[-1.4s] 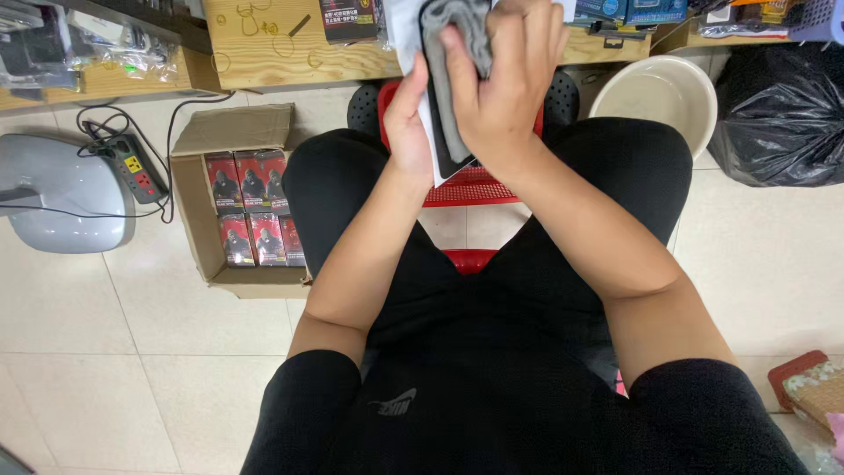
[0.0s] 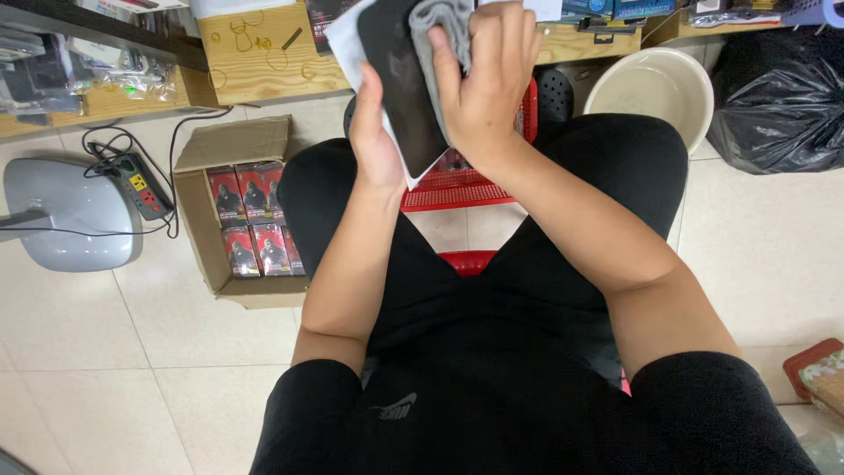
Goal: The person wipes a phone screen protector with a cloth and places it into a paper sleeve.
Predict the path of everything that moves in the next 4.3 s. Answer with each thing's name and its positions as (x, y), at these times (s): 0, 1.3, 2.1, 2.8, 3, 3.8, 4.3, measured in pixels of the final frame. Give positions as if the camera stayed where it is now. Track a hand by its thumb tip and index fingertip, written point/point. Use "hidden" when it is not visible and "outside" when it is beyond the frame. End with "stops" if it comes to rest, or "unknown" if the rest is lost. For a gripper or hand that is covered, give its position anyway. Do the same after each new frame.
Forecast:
black screen protector: (409, 82) (429, 115) (333, 56) (421, 98) (424, 119) (356, 59) (326, 71)
gray cleaning cloth: (443, 45) (409, 47) (394, 134) (420, 42) (408, 52) (386, 115) (433, 119)
white paper sleeve: (359, 66) (401, 111) (309, 93) (384, 84) (401, 114) (319, 79) (300, 104)
left hand: (365, 69)/(416, 33) (405, 56)/(438, 38) (269, 25)/(314, 7) (386, 51)/(426, 14) (405, 58)/(434, 23) (295, 32)/(360, 12) (250, 34)/(292, 6)
right hand: (440, 32)/(467, 34) (429, 55)/(413, 26) (406, 140)/(396, 131) (454, 38)/(418, 9) (426, 55)/(403, 25) (377, 147)/(356, 135) (453, 87)/(453, 103)

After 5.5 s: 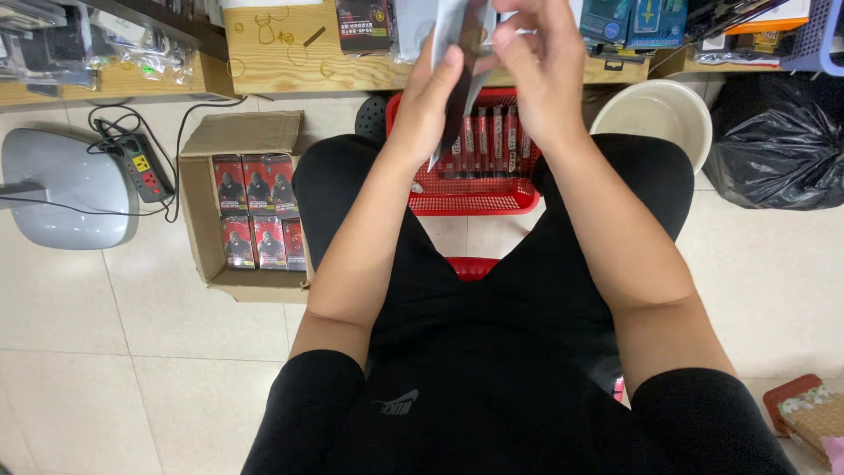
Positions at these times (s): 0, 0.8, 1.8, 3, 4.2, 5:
black screen protector: (467, 63) (521, 72) (475, 102) (383, 55) (466, 65) (379, 38)
gray cleaning cloth: (488, 53) hidden (534, 138) (505, 60) (540, 12) (414, 134)
white paper sleeve: (446, 53) (453, 89) (432, 105) (352, 80) (430, 34) (352, 72)
left hand: (454, 53)/(481, 17) (436, 45)/(484, 39) (429, 47)/(507, 55) (308, 14)/outside (426, 33)/(493, 23) (315, 9)/outside
right hand: (500, 30)/(502, 8) outside (518, 22)/outside (514, 29)/(506, 46) (528, 21)/(529, 6) (409, 156)/(390, 152)

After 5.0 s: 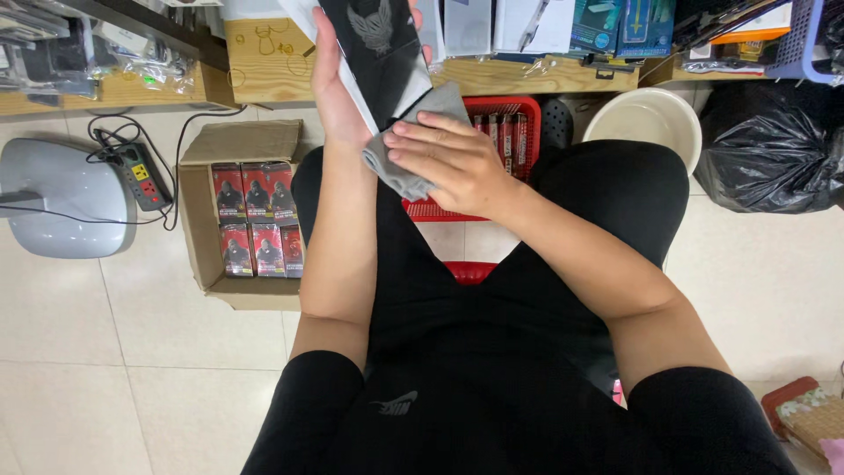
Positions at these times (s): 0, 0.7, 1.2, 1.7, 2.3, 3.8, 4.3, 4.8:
black screen protector: (380, 46) (439, 74) (466, 92) (460, 134) (405, 55) (373, 45) (389, 63) (451, 141)
gray cleaning cloth: (414, 139) (480, 59) (506, 38) (474, 51) (405, 140) (408, 119) (485, 76) (444, 60)
white paper sleeve: (353, 79) (401, 43) (440, 55) (436, 68) (351, 37) (342, 75) (355, 75) (423, 70)
left hand: (318, 19)/outside (410, 45)/(464, 23) (448, 68)/(454, 38) (448, 66)/(481, 41) (359, 33)/(423, 11) (313, 22)/outside (327, 22)/(388, 1) (437, 54)/(482, 33)
right hand: (409, 160)/(391, 156) (483, 38)/(504, 37) (511, 4)/outside (474, 39)/(504, 29) (411, 134)/(424, 120) (409, 151)/(390, 142) (510, 63)/(494, 64) (439, 85)/(449, 52)

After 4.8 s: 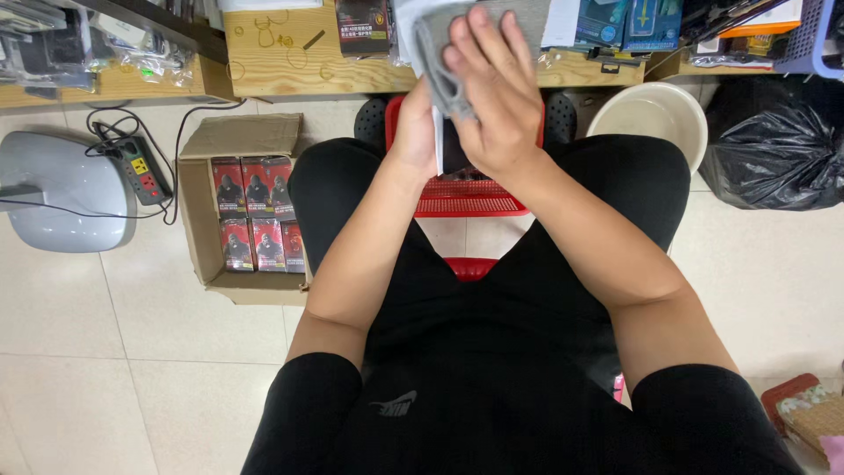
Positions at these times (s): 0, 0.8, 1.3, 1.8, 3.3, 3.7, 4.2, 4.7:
black screen protector: (452, 139) (373, 40) (406, 56) (460, 79) (459, 93) (458, 96) (445, 120) (404, 61)
gray cleaning cloth: (446, 55) (404, 103) (490, 64) hidden (491, 39) (497, 37) (443, 75) (398, 162)
white paper sleeve: (425, 66) (344, 66) (371, 69) (420, 42) (432, 48) (436, 50) (409, 56) (363, 71)
left hand: (439, 50)/(485, 27) (315, 11)/outside (350, 11)/outside (430, 43)/(469, 20) (449, 48)/(455, 17) (454, 58)/(460, 30) (427, 49)/(449, 57) (356, 19)/(424, 20)
right hand: (440, 81)/(450, 48) (413, 132)/(396, 117) (522, 29)/(514, 6) unknown

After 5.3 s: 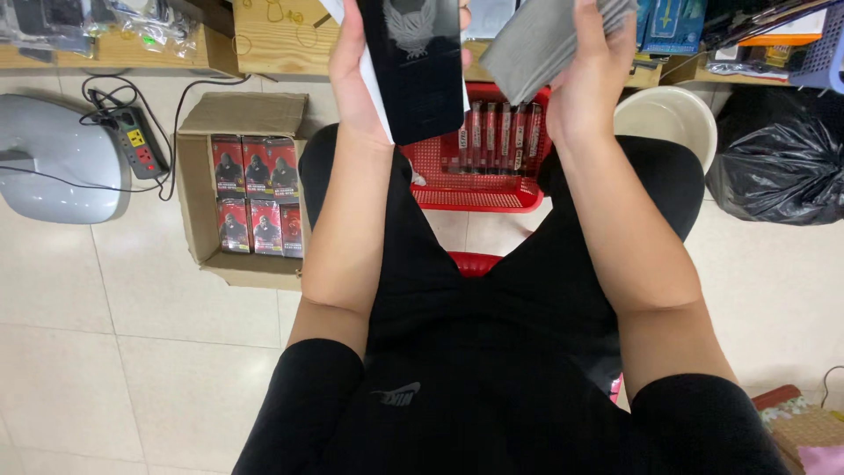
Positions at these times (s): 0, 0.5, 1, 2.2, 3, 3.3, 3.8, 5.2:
black screen protector: (414, 55) (470, 64) (434, 20) (406, 54) (457, 59) (474, 71) (478, 72) (457, 62)
gray cleaning cloth: (543, 42) (561, 19) (430, 88) (545, 45) (542, 43) (525, 71) (528, 50) (481, 86)
white paper sleeve: (369, 73) (428, 60) (382, 15) (364, 79) (412, 53) (421, 56) (434, 44) (444, 72)
left hand: (354, 6)/outside (442, 19)/(494, 17) (399, 9)/(459, 23) (333, 8)/outside (415, 15)/(488, 6) (428, 20)/(501, 14) (444, 25)/(518, 28) (461, 11)/outside
right hand: (590, 4)/outside (561, 12)/(556, 8) (425, 107)/(418, 91) (577, 14)/outside outside/(566, 1) (520, 13)/(512, 31) outside/(521, 27) (482, 85)/outside

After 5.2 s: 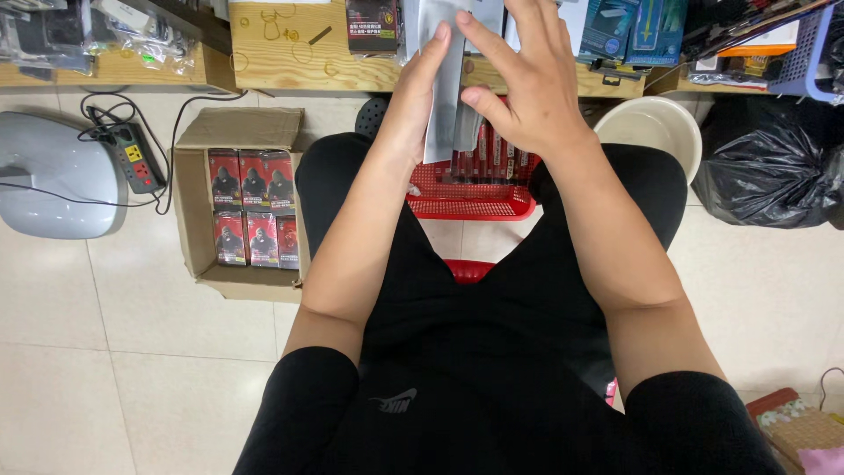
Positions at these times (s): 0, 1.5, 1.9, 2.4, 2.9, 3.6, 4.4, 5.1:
black screen protector: (446, 77) (398, 62) (393, 54) (377, 57) (376, 58) (420, 59) (431, 65) (477, 90)
gray cleaning cloth: (470, 99) (424, 49) (437, 39) (435, 34) (433, 21) (464, 12) hidden hidden
white paper sleeve: (434, 86) (378, 80) (364, 78) (325, 37) (320, 39) outside outside (475, 17)
left hand: (448, 29)/(468, 13) (351, 2)/(381, 11) (321, 5)/(380, 4) (312, 11)/outside (301, 15)/outside (348, 17)/outside (359, 20)/outside (455, 58)/(505, 92)
right hand: (469, 97)/(460, 15) (431, 187)/(410, 133) (444, 179)/(420, 120) (468, 158)/(438, 109) (498, 111)/(448, 103) (490, 97)/(457, 44) (500, 90)/(466, 35) (521, 97)/(499, 14)

